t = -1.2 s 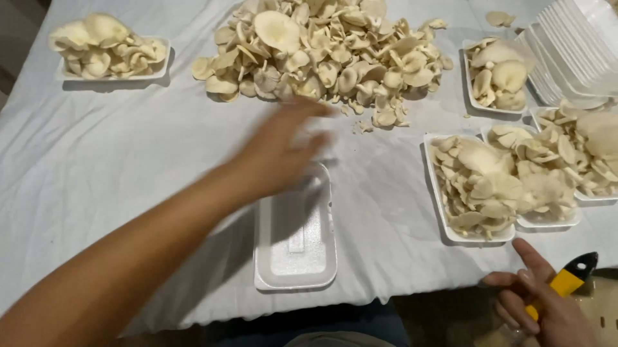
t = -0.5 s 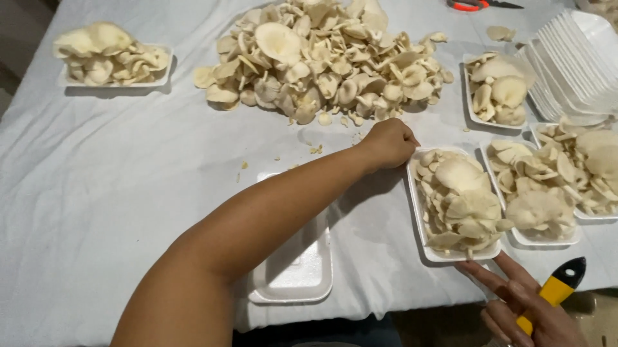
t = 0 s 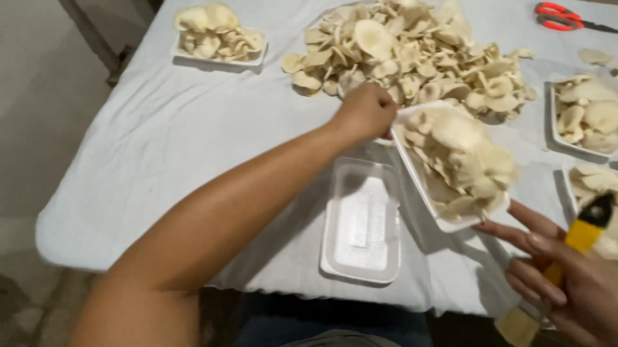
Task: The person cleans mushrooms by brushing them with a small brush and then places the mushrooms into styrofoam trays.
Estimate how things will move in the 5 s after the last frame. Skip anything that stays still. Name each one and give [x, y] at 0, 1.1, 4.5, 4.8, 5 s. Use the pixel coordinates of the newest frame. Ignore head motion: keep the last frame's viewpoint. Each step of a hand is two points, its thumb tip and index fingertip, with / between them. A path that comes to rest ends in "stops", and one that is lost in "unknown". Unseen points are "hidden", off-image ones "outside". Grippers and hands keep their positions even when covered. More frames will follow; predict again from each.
yellow and black handled brush: [560, 266] [280, 78] hidden outside outside
foam tray heaped with mushrooms: [452, 166] [205, 83] [198, 84] stops
left hand: [386, 111]/[394, 124] [150, 93]/[160, 91] [422, 163]/[417, 159] [536, 169]/[535, 161] [556, 174]/[554, 167]
right hand: [526, 228]/[505, 205] [257, 73]/[260, 75] unknown

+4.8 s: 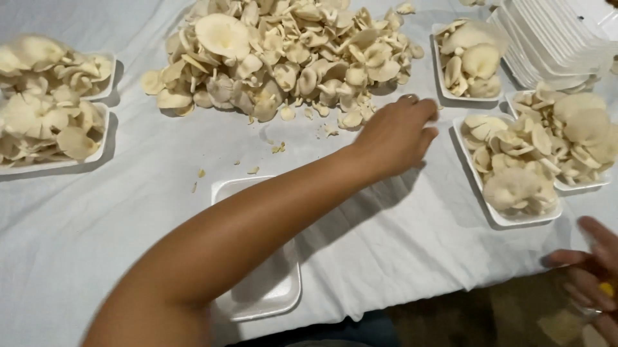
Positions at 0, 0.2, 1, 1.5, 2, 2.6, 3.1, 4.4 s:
yellow and black handled brush: [606, 289] [583, 277] [556, 255] [332, 173] [135, 178] [172, 161] hidden outside
foam tray filled with mushrooms: [509, 169] [509, 169] [460, 160] [199, 145] [19, 201] [33, 202] stops
foam tray of mushrooms with large caps: [568, 138] [568, 138] [568, 138] [568, 138] [568, 138] [568, 138] [568, 138] [534, 179]
left hand: [433, 129]/[432, 119] [461, 124]/[461, 117] [402, 119]/[407, 114] [122, 149]/[134, 132] outside outside [273, 127]/[285, 106] [467, 131]/[474, 144]
right hand: [613, 255]/[586, 221] [563, 236]/[554, 214] [524, 223]/[510, 196] [290, 173]/[292, 133] [96, 190]/[102, 181] [125, 183]/[127, 142] unknown

